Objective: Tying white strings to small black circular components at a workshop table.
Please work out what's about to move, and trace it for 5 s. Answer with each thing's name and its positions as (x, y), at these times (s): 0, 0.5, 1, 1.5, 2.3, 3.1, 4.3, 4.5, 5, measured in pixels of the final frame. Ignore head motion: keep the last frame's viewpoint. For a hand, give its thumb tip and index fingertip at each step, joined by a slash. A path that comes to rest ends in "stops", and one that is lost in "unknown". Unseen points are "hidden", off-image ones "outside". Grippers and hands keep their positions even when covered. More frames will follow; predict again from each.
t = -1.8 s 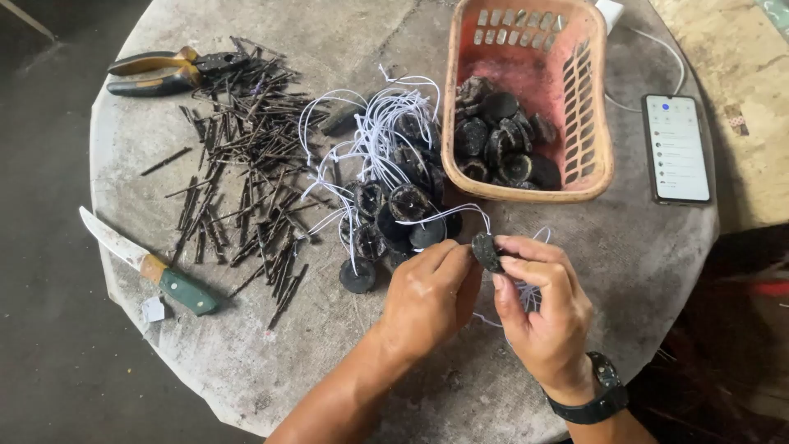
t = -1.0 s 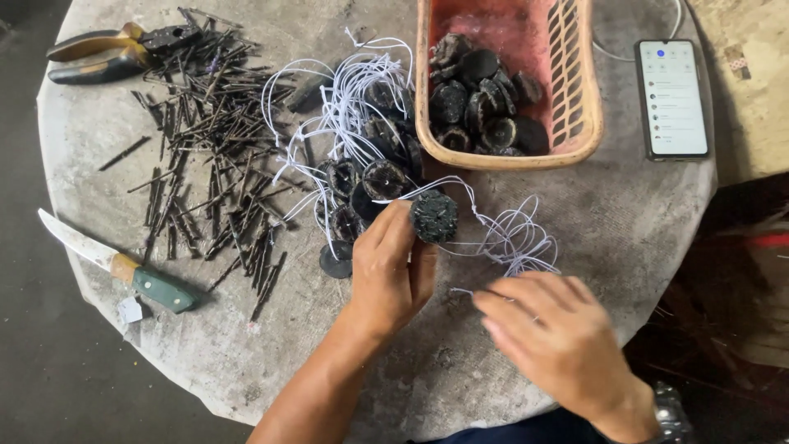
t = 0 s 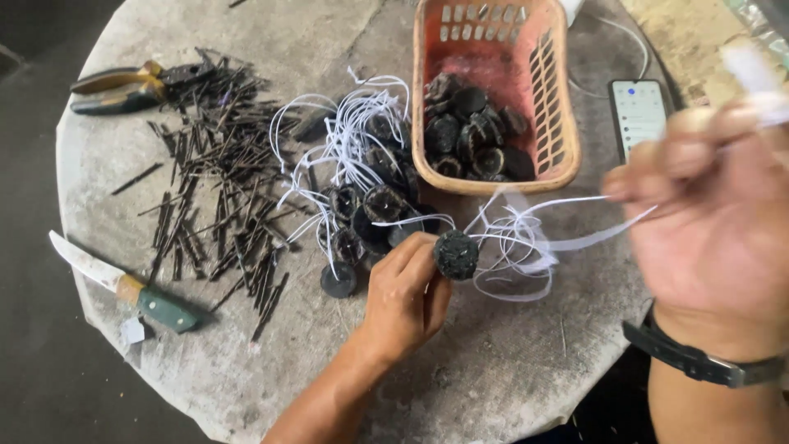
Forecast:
black round disc: (455, 255) (467, 263) (469, 274) (478, 284) (456, 277) (449, 263) (455, 234) (456, 234) (485, 224)
knotted white string: (604, 222) (551, 296) (509, 286) (523, 311) (473, 294) (521, 227) (525, 215) (523, 217) (483, 245)
left hand: (432, 265)/(448, 257) (443, 271)/(451, 272) (460, 287)/(454, 295) (472, 296)/(483, 305) (450, 289)/(458, 310) (441, 276)/(454, 300) (446, 263)/(459, 263) (456, 263)/(454, 281) (458, 262)/(467, 252)
right hand: (745, 139)/(722, 134) (652, 147)/(645, 149) (602, 165)/(591, 165) (586, 251)/(583, 242) (509, 262)/(496, 252) (620, 195)/(629, 192) (493, 252)/(488, 247) (495, 254)/(486, 244) (509, 239)/(507, 218)

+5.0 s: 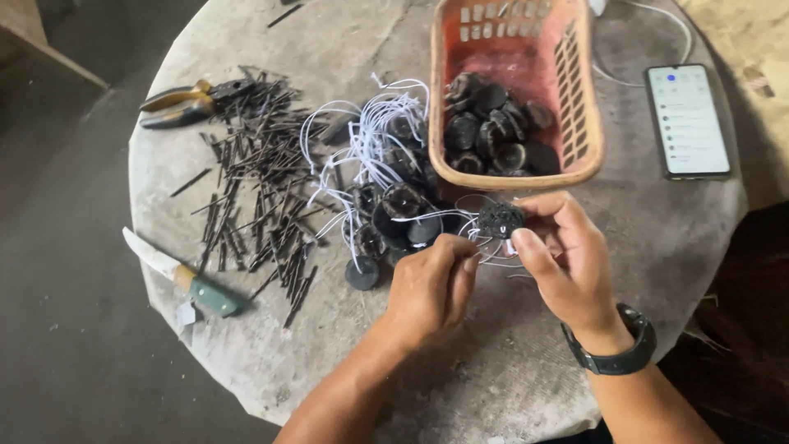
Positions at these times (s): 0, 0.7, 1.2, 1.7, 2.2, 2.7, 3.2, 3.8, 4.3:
black round disc: (501, 221) (469, 234) (502, 236) (495, 244) (488, 249) (489, 245) (490, 246) (495, 235) (503, 237)
knotted white string: (496, 241) (473, 215) (501, 250) (494, 260) (488, 264) (489, 261) (490, 262) (500, 249) (508, 247)
small dark stick: hidden hidden hidden hidden hidden hidden hidden (250, 148) (484, 240)
left hand: (469, 257)/(480, 248) (459, 254)/(457, 251) (293, 220)/(314, 226) (265, 171)/(260, 169) (232, 177)/(236, 190) (249, 154)/(254, 162) (221, 152)/(230, 160) (259, 157)/(259, 130) (466, 236)/(464, 235)
right hand: (525, 235)/(524, 214) (482, 266)/(489, 230) (514, 249)/(526, 229) (506, 258)/(515, 240) (500, 261)/(511, 245) (501, 257)/(507, 242) (502, 259)/(505, 240) (513, 241)/(512, 226) (520, 241)/(515, 227)

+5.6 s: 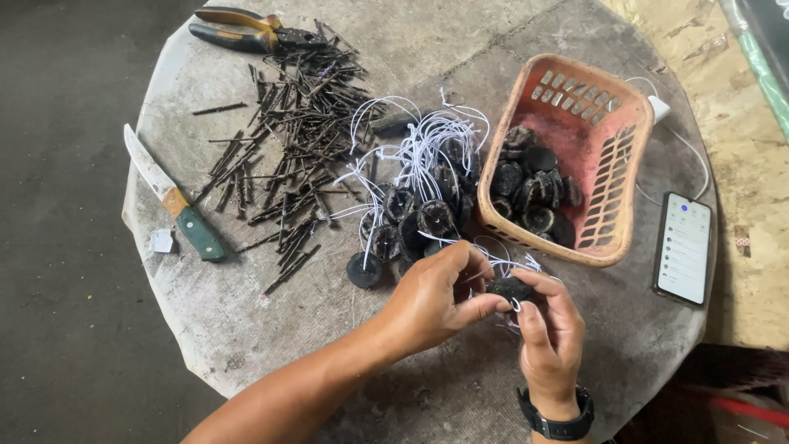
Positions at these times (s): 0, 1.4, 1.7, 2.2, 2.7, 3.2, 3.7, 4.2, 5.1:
black round disc: (510, 291) (511, 300) (523, 304) (522, 308) (621, 211) (480, 213) hidden hidden hidden
knotted white string: (515, 305) (525, 278) (527, 275) hidden hidden hidden hidden hidden hidden
thin metal threading needle: hidden hidden hidden hidden hidden hidden (455, 238) (459, 240) (513, 376)
left hand: (506, 305)/(484, 277) (510, 300)/(487, 298) (509, 303)/(505, 278) (528, 344)/(536, 284) (506, 296)/(504, 260) (448, 240)/(448, 207) (448, 242)/(457, 221) (454, 240)/(453, 223) (531, 376)/(502, 345)
right hand: (527, 303)/(516, 277) (514, 320)/(518, 299) (520, 317)/(519, 291) (520, 324)/(516, 285) (638, 220)/(639, 203) (500, 208)/(498, 201) (462, 181)/(452, 177) (482, 204)/(475, 190) (579, 239)/(585, 215)

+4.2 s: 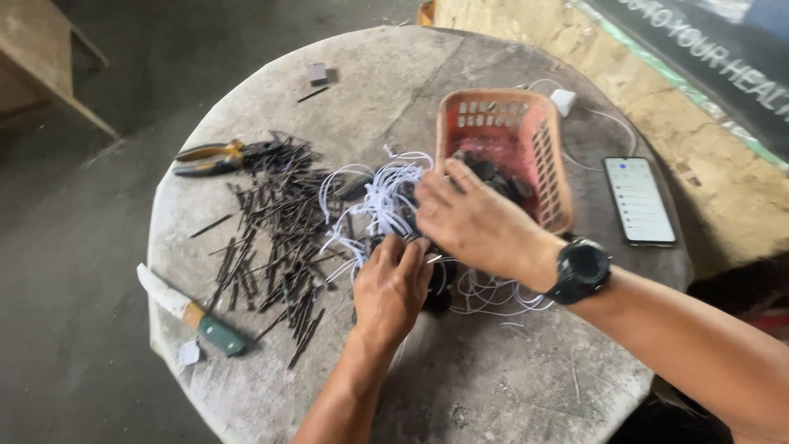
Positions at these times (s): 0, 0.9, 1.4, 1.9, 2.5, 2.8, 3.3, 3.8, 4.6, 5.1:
thin metal threading needle: (434, 259) (517, 357) (507, 341) (509, 345) (510, 346) (513, 350) (512, 351) (510, 348) (510, 347) (504, 342)
left hand: (430, 260)/(424, 247) (532, 351)/(499, 333) (525, 334)/(497, 314) (522, 339)/(493, 322) (520, 340)/(497, 322) (523, 344)/(499, 326) (521, 346)/(494, 327) (516, 343)/(493, 325) (516, 342)/(492, 323) (518, 343)/(487, 317)
right hand: (433, 223)/(424, 214) (530, 223)/(527, 202) (532, 195)/(522, 177) (523, 190)/(503, 168) (535, 174)/(510, 171) (529, 159)/(516, 142) (526, 164)/(515, 147) (486, 171)/(489, 152) (484, 149)/(477, 147) (501, 142)/(498, 138)

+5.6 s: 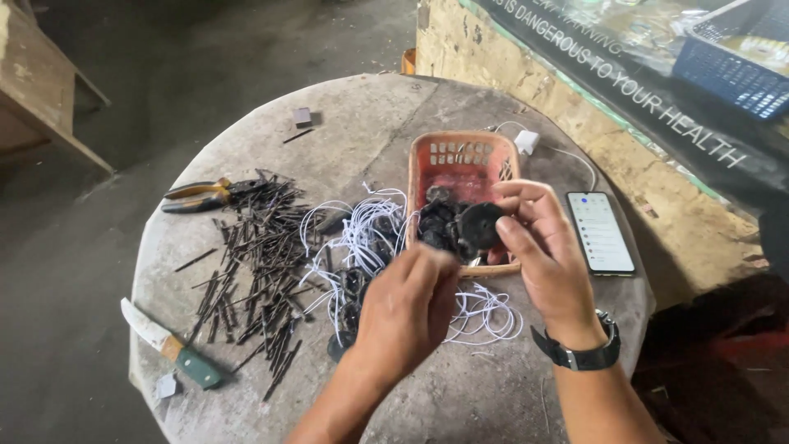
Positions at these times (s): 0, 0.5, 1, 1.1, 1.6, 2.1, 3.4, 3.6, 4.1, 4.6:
thin metal threading needle: (450, 302) (425, 215) (437, 220) (439, 221) (454, 220) (451, 212) (381, 215) (375, 197) (380, 195) hidden
black round disc: (482, 226) (528, 213) (481, 190) (486, 195) (481, 208) (476, 213) (463, 245) stops
black round disc: hidden hidden hidden hidden hidden hidden hidden hidden (453, 191) (468, 171)
left hand: (451, 270)/(449, 278) (403, 237)/(418, 223) (436, 233)/(438, 203) (438, 229)/(439, 195) (446, 229)/(453, 191) (445, 232)/(445, 204) (367, 221)/(375, 223) (364, 221)/(372, 219) (369, 216)/(379, 212) (397, 222)/(412, 210)
right hand: (501, 221)/(497, 197) (533, 238)/(532, 204) (501, 197)/(485, 182) (505, 201)/(488, 196) (486, 215)/(483, 215) (476, 223)/(490, 223) (471, 199)/(471, 192) (455, 191)/(449, 186) (451, 201)/(453, 189) (470, 185)/(462, 151)

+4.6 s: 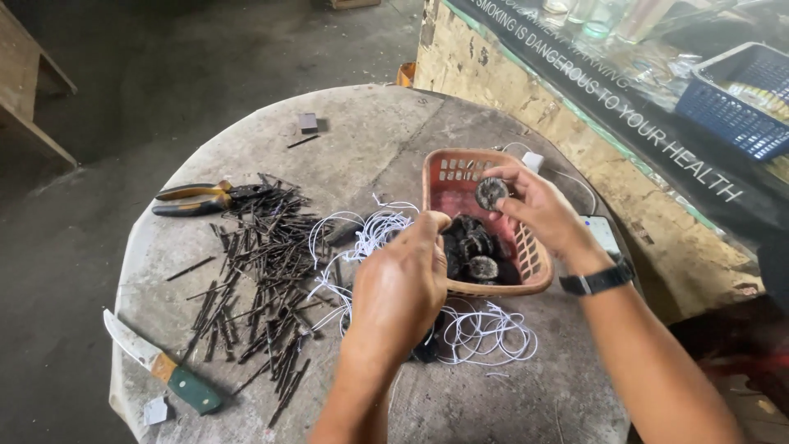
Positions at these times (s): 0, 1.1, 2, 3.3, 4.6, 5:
thin metal threading needle: hidden hidden hidden (529, 402) outside (553, 441)
black round disc: (492, 192) (494, 240) (504, 358) (515, 399) outside (539, 437)
left hand: (437, 244)/(449, 231) (485, 265)/(480, 257) (486, 359)/(478, 369) (494, 393)/(505, 379) (526, 430)/(540, 427) (521, 426)/(520, 423)
right hand: (495, 208)/(486, 172) (498, 253)/(514, 247) (489, 304)/(494, 279) (447, 296)/(456, 277) (450, 319)/(459, 276) (452, 310)/(454, 279)

